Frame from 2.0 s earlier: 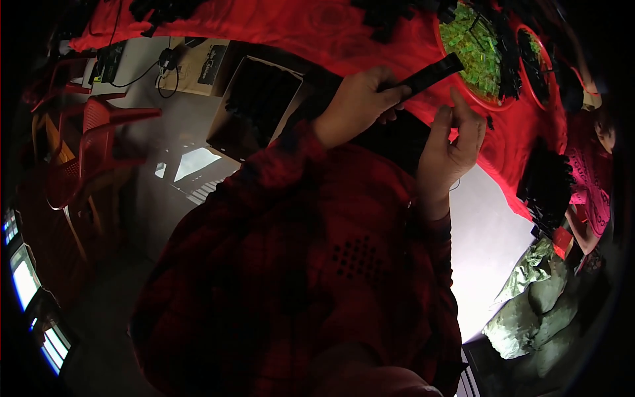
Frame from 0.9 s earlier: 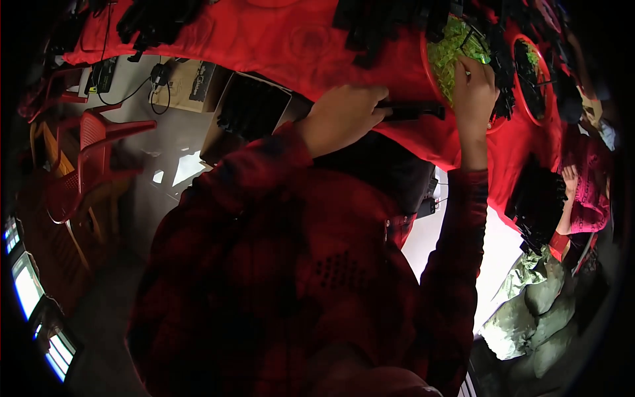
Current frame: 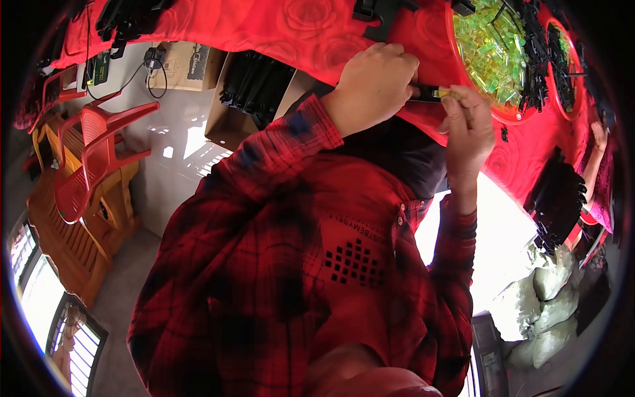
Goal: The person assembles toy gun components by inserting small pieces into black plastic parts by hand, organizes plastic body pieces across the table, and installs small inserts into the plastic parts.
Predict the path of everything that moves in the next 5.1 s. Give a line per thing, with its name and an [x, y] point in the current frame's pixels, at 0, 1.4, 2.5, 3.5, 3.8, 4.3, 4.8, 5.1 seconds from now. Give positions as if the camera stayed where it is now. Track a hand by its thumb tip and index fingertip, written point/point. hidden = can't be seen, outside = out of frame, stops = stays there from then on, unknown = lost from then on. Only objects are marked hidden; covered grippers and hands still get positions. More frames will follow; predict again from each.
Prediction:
long black plastic toy gun part: [419, 93] [418, 91] [418, 88] [419, 85] [421, 91] [415, 82] [413, 83] [437, 142]
small translucent yellow-green insert: [443, 93] [430, 92] [426, 87] hidden hidden hidden hidden hidden
left hand: [413, 88]/[406, 79] [413, 86]/[405, 77] [415, 86]/[408, 75] [416, 84]/[408, 71] [419, 84]/[411, 69] [412, 79]/[406, 63] [398, 88]/[396, 73] [418, 139]/[428, 126]
right hand: [447, 98]/[453, 86] [432, 97]/[435, 90] [431, 88]/[440, 86] [434, 87]/[440, 85] [433, 87]/[438, 87] [436, 82]/[447, 82] [502, 55]/[511, 48] [477, 141]/[471, 129]

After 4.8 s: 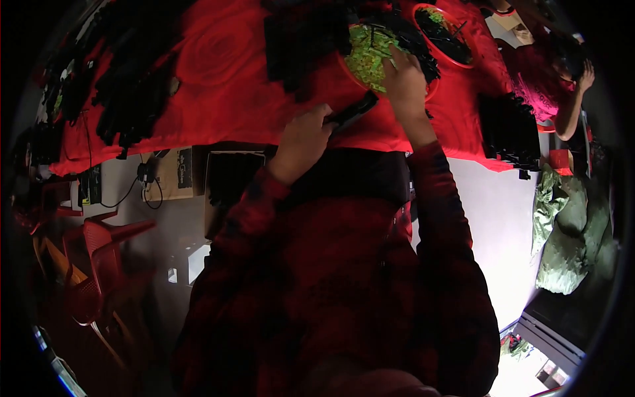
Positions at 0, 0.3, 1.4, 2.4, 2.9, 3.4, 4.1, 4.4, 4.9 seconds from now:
long black plastic toy gun part: [339, 117] [370, 141] [358, 113] [341, 117] [349, 134] [369, 163] [357, 125] [359, 124] [355, 128]
left hand: [331, 125]/[327, 117] [355, 144]/[359, 134] [362, 136]/[355, 114] [335, 117]/[346, 114] [274, 120]/[329, 130] [339, 148]/[368, 174] [348, 137]/[353, 145] [351, 139]/[351, 143] [354, 140]/[352, 139]
right hand: [383, 61]/[388, 52] [392, 120]/[388, 119] [411, 135]/[398, 132] [355, 159]/[367, 135] [397, 149]/[395, 137] [412, 149]/[400, 131] [354, 141]/[369, 113] [351, 148]/[366, 119] [353, 151]/[362, 125]

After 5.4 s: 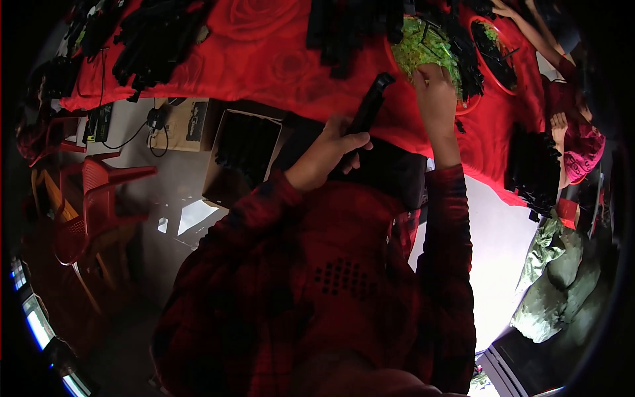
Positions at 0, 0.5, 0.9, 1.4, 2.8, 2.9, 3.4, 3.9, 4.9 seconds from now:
long black plastic toy gun part: [364, 117] [378, 128] [377, 128] [376, 129] [372, 133] [373, 133] [376, 130] [376, 133] [379, 125]
small translucent green insert: hidden hidden [393, 118] [386, 119] [384, 118] [384, 120] [379, 133] hidden hidden
left hand: [364, 130]/[360, 127] [378, 141]/[371, 137] [376, 139]/[368, 135] [375, 138]/[368, 135] [370, 127]/[375, 133] [364, 122]/[376, 131] [362, 122]/[377, 132] [362, 127]/[376, 135] [364, 129]/[365, 131]
right hand: [414, 73]/[420, 69] [424, 83]/[430, 84] [403, 121]/[403, 113] [391, 116]/[392, 114] [387, 114]/[390, 115] [390, 116]/[392, 116] [388, 130]/[389, 126] [435, 77]/[441, 70] [375, 145]/[390, 114]

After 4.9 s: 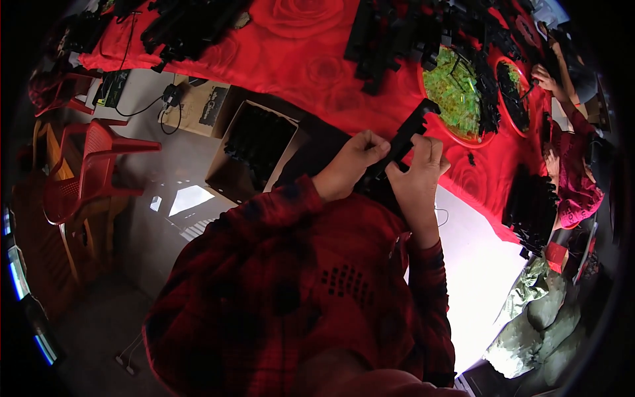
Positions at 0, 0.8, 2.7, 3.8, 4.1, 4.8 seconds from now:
left hand: [385, 145]/[385, 148] [380, 144]/[379, 148] [232, 143]/[223, 148] [231, 145]/[227, 145] [221, 156]/[217, 156] outside
right hand: [392, 163]/[412, 136] [386, 162]/[409, 140] [423, 150]/[423, 142] [422, 154]/[421, 146] stops

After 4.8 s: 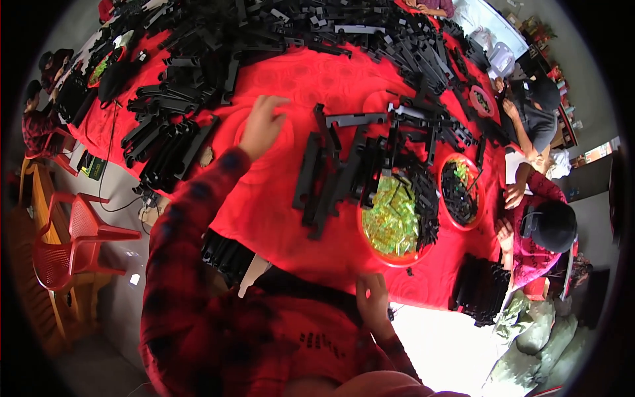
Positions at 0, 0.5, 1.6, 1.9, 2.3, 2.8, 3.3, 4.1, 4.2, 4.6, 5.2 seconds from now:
bunch of black plastic toy gun parts: hidden hidden [357, 39] [359, 39] [363, 43] [357, 61] [347, 95] [357, 101] [349, 105] [354, 118] [340, 130]
left hand: [282, 115]/[286, 101] [317, 79]/[314, 69] [335, 43]/[325, 34] [341, 46]/[332, 34] [352, 53]/[340, 38] [346, 79]/[345, 65] [334, 123]/[333, 102] [341, 68]/[327, 73] [338, 67]/[328, 72] [359, 68]/[359, 72] [360, 86]/[355, 78]
right hand: [362, 281]/[361, 276] [402, 133]/[401, 125] [376, 43]/[382, 42] [375, 44]/[382, 42] [372, 51]/[379, 50] [366, 75]/[374, 65] [364, 114]/[363, 99] [370, 77]/[383, 91] [361, 70]/[364, 84] [370, 64]/[361, 74] [371, 89]/[367, 96]

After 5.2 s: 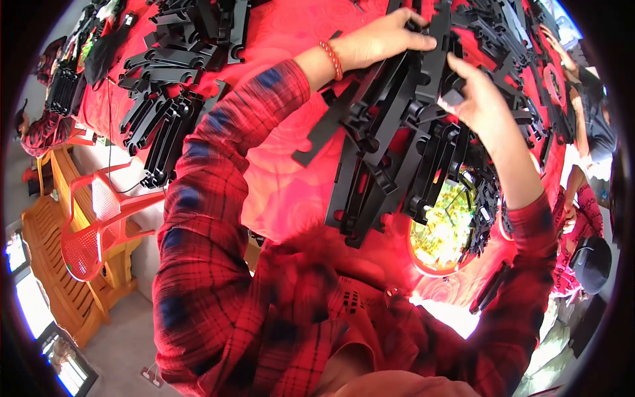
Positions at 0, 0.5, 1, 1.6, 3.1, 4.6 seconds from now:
bunch of black plastic toy gun parts: [397, 94] [385, 92] [380, 96] [380, 96] [385, 110] [389, 143]
flat black plastic toy gun part: hidden [392, 7] [392, 7] outside hidden hidden
narrow black plastic toy gun part: hidden [416, 10] [416, 10] [394, 11] hidden hidden
small black plastic insert: hidden hidden [331, 38] [331, 38] hidden [400, 273]
left hand: [436, 45]/[424, 28] [403, 33]/[386, 21] outside outside/[352, 5] [336, 137]/[324, 134] [391, 285]/[395, 276]
right hand: [450, 53]/[439, 57] [426, 118]/[422, 123] [455, 63]/[454, 69] [379, 13]/[397, 3] [433, 152]/[437, 112] [408, 274]/[405, 270]

